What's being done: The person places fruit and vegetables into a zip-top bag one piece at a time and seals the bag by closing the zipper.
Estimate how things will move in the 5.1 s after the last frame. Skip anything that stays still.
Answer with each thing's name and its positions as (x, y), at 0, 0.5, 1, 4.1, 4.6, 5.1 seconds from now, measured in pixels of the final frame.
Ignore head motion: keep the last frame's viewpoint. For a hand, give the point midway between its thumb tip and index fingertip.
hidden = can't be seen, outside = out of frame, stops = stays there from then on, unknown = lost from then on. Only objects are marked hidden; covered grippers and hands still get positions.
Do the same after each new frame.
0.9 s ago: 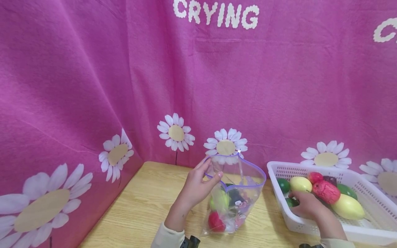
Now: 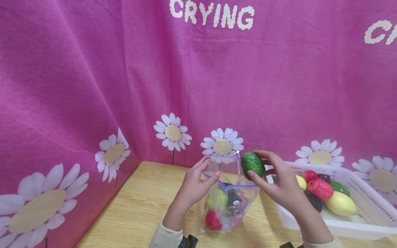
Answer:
bumpy green avocado: (252, 165) (250, 174) (225, 206) stops
black avocado: (314, 202) (314, 202) (314, 202) (299, 208) (298, 206) (298, 203)
right hand: (253, 162) (247, 168) (250, 176) (298, 203) unknown

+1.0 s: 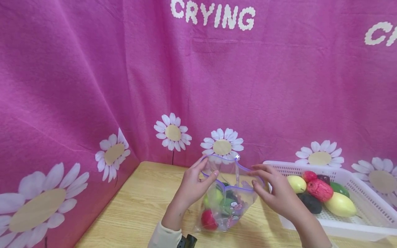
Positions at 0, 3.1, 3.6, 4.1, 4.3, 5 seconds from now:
black avocado: (311, 203) (298, 208) (298, 206) (297, 204) (296, 198) (267, 168)
right hand: (250, 176) (298, 204) unknown

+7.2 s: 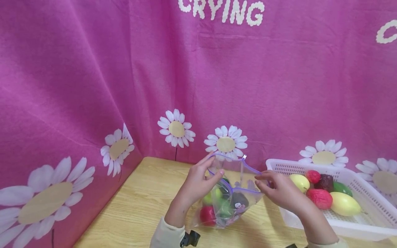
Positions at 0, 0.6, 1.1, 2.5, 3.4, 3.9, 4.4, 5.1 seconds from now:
clear zip-top bag with purple zipper: (228, 193) (235, 195) (236, 196) (237, 196) stops
large wrinkled red fruit: (319, 199) (319, 199) (319, 199) hidden (315, 198) (314, 200) (310, 201) (309, 197)
left hand: (222, 162) (221, 168) (219, 168) stops
right hand: (254, 178) (251, 164) (256, 162) unknown

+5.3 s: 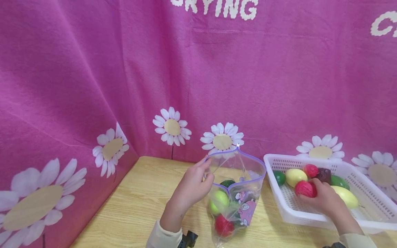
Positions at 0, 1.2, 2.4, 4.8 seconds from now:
large wrinkled red fruit: (306, 191) (307, 165) (248, 161) (219, 180)
right hand: (301, 186) (301, 162) (248, 160) unknown

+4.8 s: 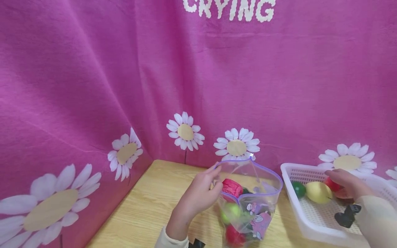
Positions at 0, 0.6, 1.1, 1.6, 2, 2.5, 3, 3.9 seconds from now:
small red and yellow peach: hidden hidden hidden hidden (299, 154) (261, 175) (250, 205) (250, 205)

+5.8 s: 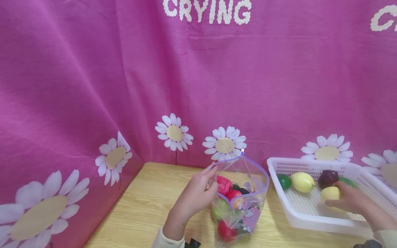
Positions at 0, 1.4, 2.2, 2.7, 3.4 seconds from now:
clear zip-top bag with purple zipper: (239, 200) (237, 205) (237, 205) (238, 206) (245, 207)
large yellow pear: (332, 197) (248, 179) (246, 187) (250, 212) (250, 212)
left hand: (219, 172) (222, 174) (220, 174) (218, 173) (227, 177)
right hand: (325, 190) (243, 177) (245, 183) (250, 181) (254, 170)

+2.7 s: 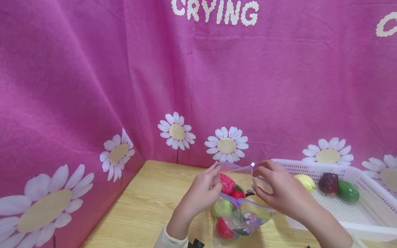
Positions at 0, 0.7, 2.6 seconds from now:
clear zip-top bag with purple zipper: (241, 205) (249, 207) (242, 196)
left hand: (222, 172) (230, 177) (218, 171)
right hand: (253, 181) (258, 171) unknown

